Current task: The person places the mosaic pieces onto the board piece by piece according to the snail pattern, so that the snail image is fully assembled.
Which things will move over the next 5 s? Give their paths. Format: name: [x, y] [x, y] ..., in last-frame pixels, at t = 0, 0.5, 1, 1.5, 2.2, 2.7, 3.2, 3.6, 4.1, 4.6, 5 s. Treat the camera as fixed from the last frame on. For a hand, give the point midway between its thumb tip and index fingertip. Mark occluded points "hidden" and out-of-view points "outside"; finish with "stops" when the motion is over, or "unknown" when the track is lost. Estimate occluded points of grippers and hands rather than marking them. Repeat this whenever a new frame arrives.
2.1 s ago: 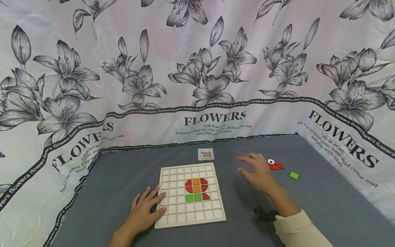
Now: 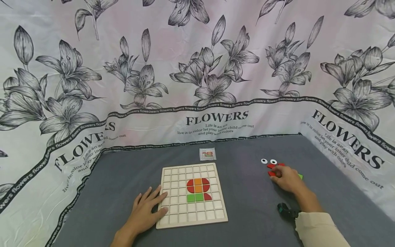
red quarter-circle tile: [272, 174] [271, 174] [247, 167] [216, 172] [185, 187] [181, 196] [182, 198] stops
right hand: [273, 174] [271, 174] [249, 169] [218, 175] [187, 188] [184, 195] [185, 198] [194, 183] [230, 162] [265, 154] [287, 158]

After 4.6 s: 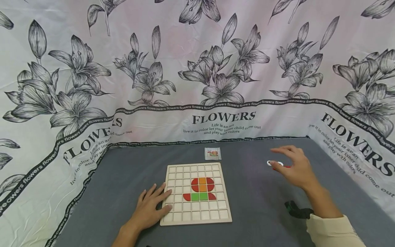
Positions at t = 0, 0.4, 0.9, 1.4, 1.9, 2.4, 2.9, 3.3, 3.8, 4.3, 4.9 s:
green square tile: [305, 181] [305, 180] [305, 180] [301, 176] [285, 162] [259, 161] [227, 164] [205, 169] [189, 176] [186, 186] [186, 189]
right hand: [272, 156] [295, 161] [304, 175] [301, 174] [284, 161] [260, 162] [229, 165] [207, 170] [191, 176] [188, 185] [188, 185]

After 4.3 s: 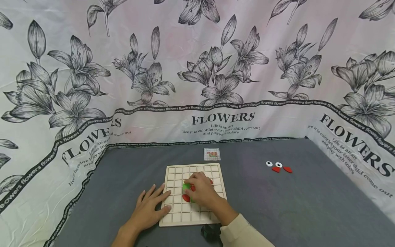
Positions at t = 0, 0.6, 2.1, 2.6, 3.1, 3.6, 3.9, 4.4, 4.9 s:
red quarter-circle tile: [276, 169] [276, 169] [276, 169] [276, 169] [275, 169] [273, 171] [272, 171] [268, 162] [248, 156]
right hand: [187, 185] [187, 186] [258, 153] [274, 157] [279, 166] [276, 170] [273, 171] [268, 163] [248, 156]

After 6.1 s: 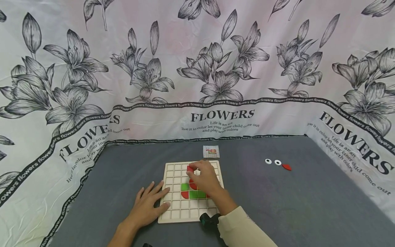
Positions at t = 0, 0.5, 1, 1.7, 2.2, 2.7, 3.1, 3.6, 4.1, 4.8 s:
red quarter-circle tile: [190, 169] [185, 177] [184, 180] stops
red quarter-circle tile: [287, 167] [287, 167] [287, 167] [287, 167] [287, 167] [287, 167] [286, 166] [287, 168] [283, 170] [269, 159]
right hand: [191, 169] [186, 176] [188, 176] [215, 149] [255, 141] [285, 149] [288, 162] [289, 167] [283, 170] [269, 160]

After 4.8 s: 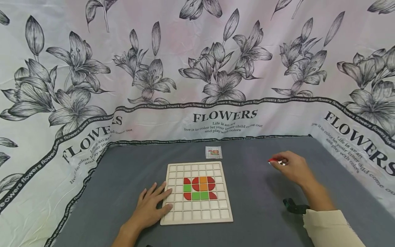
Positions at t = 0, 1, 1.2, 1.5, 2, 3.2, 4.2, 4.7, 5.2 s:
red quarter-circle tile: [273, 161] [206, 164] [195, 165] [185, 170] [179, 176] [180, 181] stops
right hand: [273, 161] [208, 163] [197, 165] [186, 169] [181, 175] [190, 166] [274, 147] [285, 162] [281, 165]

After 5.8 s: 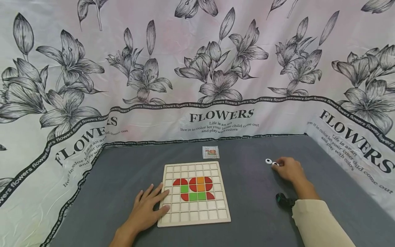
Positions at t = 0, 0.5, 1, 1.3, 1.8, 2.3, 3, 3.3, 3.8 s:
round white eye piece: [275, 163] [264, 156] [238, 155] [218, 158] [194, 163] [188, 168] [185, 172] stops
right hand: [275, 164] [265, 155] [239, 155] [219, 159] [195, 163] [187, 168] [185, 172] [189, 169] [200, 156]

